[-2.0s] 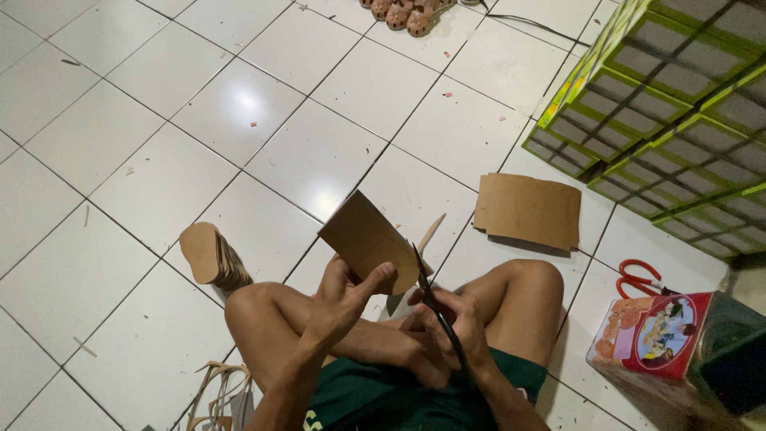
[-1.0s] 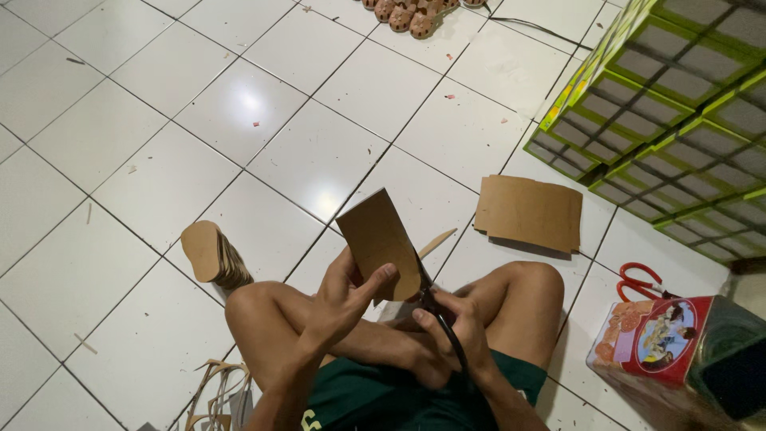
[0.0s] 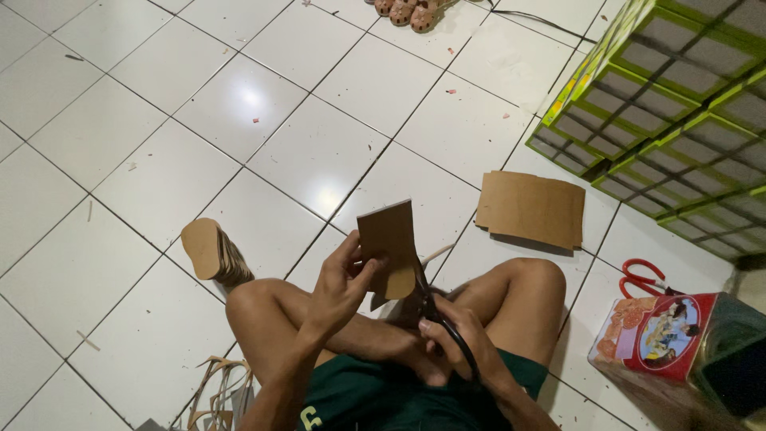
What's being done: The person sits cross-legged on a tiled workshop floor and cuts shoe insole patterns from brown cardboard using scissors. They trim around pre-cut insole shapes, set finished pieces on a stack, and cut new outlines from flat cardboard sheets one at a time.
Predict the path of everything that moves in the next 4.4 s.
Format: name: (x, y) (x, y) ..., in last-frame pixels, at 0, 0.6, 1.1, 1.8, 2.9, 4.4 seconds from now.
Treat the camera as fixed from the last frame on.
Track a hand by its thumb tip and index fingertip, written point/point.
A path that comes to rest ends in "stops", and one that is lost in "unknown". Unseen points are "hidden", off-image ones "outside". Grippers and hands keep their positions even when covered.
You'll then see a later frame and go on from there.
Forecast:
brown cardboard insole piece: (389, 249) (392, 255) (394, 256) (401, 272) (410, 295) (412, 319)
left hand: (385, 255)/(385, 234) (391, 268)/(388, 240) (387, 261)/(387, 241) (397, 273)/(399, 255) (402, 272)/(401, 255) (414, 286)/(417, 274)

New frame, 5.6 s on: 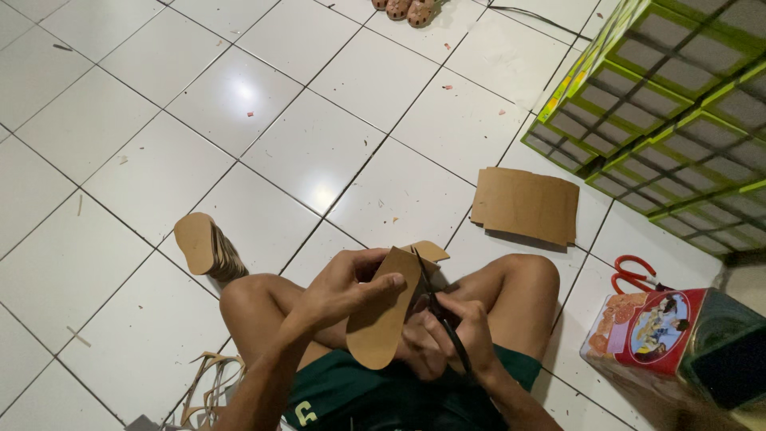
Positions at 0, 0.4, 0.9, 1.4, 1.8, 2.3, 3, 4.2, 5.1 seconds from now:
black scissors: (437, 305) (428, 288) (424, 278) (425, 279) (427, 281) (420, 287) (419, 287) (426, 288) (427, 289)
brown cardboard insole piece: (383, 309) (379, 274) (376, 278) (370, 279) (368, 278) (360, 272) (361, 274) (364, 274) (361, 259)
brown cardboard sheet with cutout: (430, 251) (432, 241) (430, 239) (428, 243) (386, 230) (383, 235) (391, 224) (395, 236) (399, 239)
left hand: (396, 277)/(403, 261) (404, 267)/(370, 229) (395, 263)/(374, 237) (392, 268)/(377, 238) (391, 270)/(380, 237) (385, 258)/(379, 233) (386, 265)/(381, 241) (394, 271)/(394, 246) (392, 267)/(396, 240)
right hand: (425, 312)/(422, 308) (407, 283)/(410, 284) (408, 276)/(402, 270) (409, 282)/(409, 285) (412, 289)/(411, 292) (407, 294)/(403, 298) (403, 290)/(407, 293) (408, 295)/(407, 292) (414, 301)/(417, 305)

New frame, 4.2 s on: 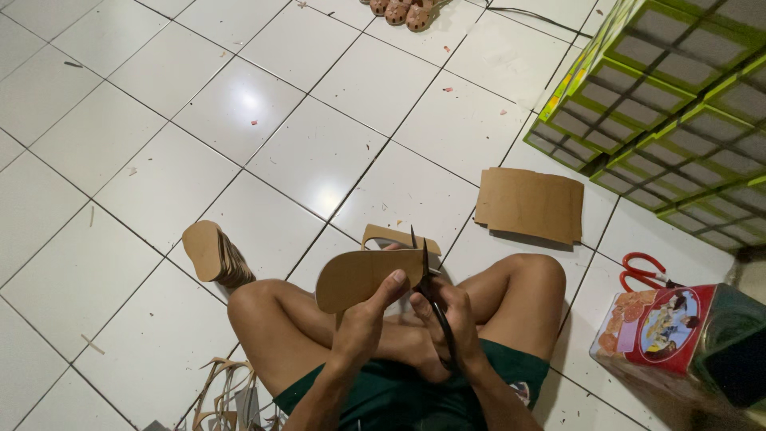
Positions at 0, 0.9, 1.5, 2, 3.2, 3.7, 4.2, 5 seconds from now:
brown cardboard insole piece: (367, 277) (364, 262) (363, 253) (364, 241) (360, 250) (359, 250) (362, 246) (363, 246)
brown cardboard sheet with cutout: (397, 238) (401, 240) (404, 237) (411, 239) (418, 244) (420, 248) stops
left hand: (397, 273)/(397, 248) (395, 269)/(399, 242) (395, 268)/(397, 242) (389, 255)/(390, 254) (384, 264)/(387, 262) (383, 267)/(385, 258) (383, 266)/(382, 256) (384, 267)/(383, 251)
right hand: (412, 296)/(412, 293) (418, 302)/(422, 307) (418, 305)/(415, 294) (416, 301)/(413, 289) (407, 304)/(409, 289) (410, 307)/(413, 303) (413, 309)/(412, 300) (415, 311)/(412, 307)

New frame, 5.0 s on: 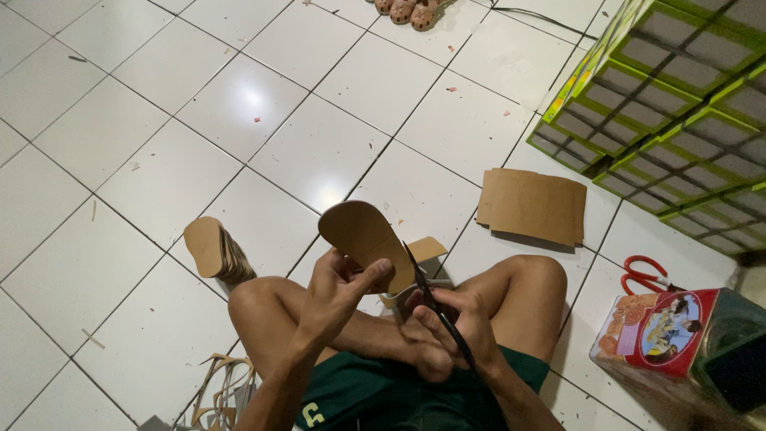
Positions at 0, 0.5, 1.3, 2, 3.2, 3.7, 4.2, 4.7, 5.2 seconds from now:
black scissors: (430, 299) (431, 301) (447, 286) (442, 303) (457, 298) (471, 288) (446, 296) (445, 312) (460, 301)
brown cardboard insole piece: (365, 244) (367, 246) (350, 245) (350, 278) (412, 307) (377, 254) (375, 274) (362, 275) (363, 273)
brown cardboard sheet with cutout: (425, 251) (425, 252) (418, 276) stops
left hand: (385, 266)/(384, 250) (385, 266)/(386, 251) (377, 258)/(374, 247) (381, 279)/(373, 264) (388, 289)/(383, 272) (407, 305)/(405, 297) (399, 286)/(393, 270) (392, 293)/(391, 273) (386, 286)/(383, 270)
right hand: (416, 311)/(413, 306) (416, 313)/(414, 313) (431, 294)/(427, 286) (422, 324)/(441, 288) (429, 322)/(433, 300) (442, 296)/(446, 273) (418, 314)/(429, 279) (433, 349)/(448, 299) (440, 321)/(453, 289)

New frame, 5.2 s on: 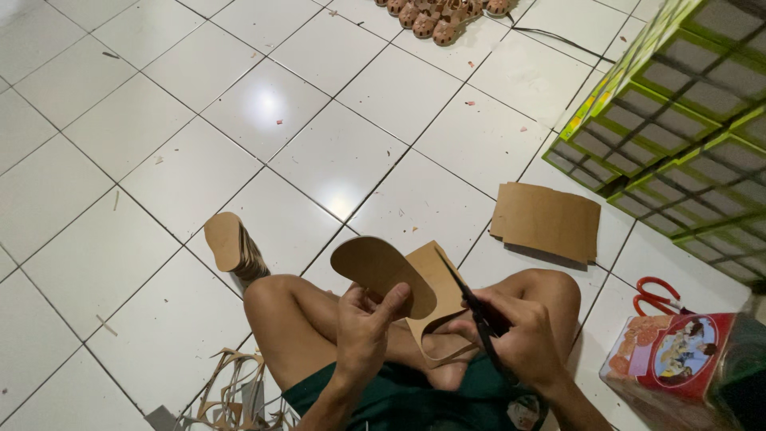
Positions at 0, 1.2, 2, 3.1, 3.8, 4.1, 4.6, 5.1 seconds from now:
black scissors: (475, 309) (454, 313) (513, 303) (437, 321) (436, 312) (432, 312) (431, 314) (428, 317)
brown cardboard insole piece: (382, 274) (222, 231) (223, 240) stops
brown cardboard sheet with cutout: (438, 287) (438, 287) (457, 259) (396, 211) (413, 228) (413, 229) (415, 243) (410, 251)
left hand: (402, 288)/(399, 274) (270, 221)/(194, 203) (423, 253)/(430, 226) (373, 237)/(360, 211) (384, 261)/(366, 228) (382, 257)/(377, 232) (393, 265)/(386, 240) (380, 257)/(377, 237)
right hand: (454, 328)/(468, 297) (436, 312)/(435, 311) (491, 286)/(492, 276) (430, 322)/(423, 313) (423, 316)/(426, 319) (419, 317)/(423, 317) (417, 317)/(415, 313) (420, 327)/(420, 326)

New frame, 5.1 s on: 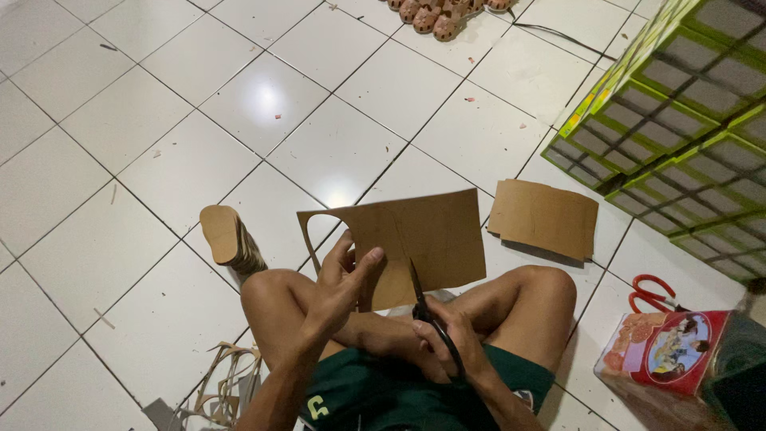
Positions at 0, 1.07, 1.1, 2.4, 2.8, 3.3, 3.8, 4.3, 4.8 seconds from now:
black scissors: (424, 311) (430, 314) (432, 316) (440, 314) (440, 310) (442, 307) (443, 290) (439, 287) (440, 302)
brown cardboard sheet with cutout: (407, 245) (409, 255) (412, 255) (418, 290) (417, 296) (419, 297) (423, 280) (421, 280) (420, 290)
left hand: (377, 252)/(375, 232) (384, 249)/(381, 242) (382, 243)/(381, 242) (401, 269)/(397, 280) (404, 277)/(403, 280) (410, 280)/(410, 281) (413, 274)/(414, 265) (394, 261)/(374, 255) (414, 257)/(414, 277)
right hand: (416, 321)/(416, 320) (421, 322)/(422, 319) (421, 323)/(422, 319) (415, 319)/(413, 306) (421, 316)/(415, 306) (429, 311)/(424, 304) (429, 292)/(427, 288) (429, 290)/(429, 278) (425, 304)/(426, 289)

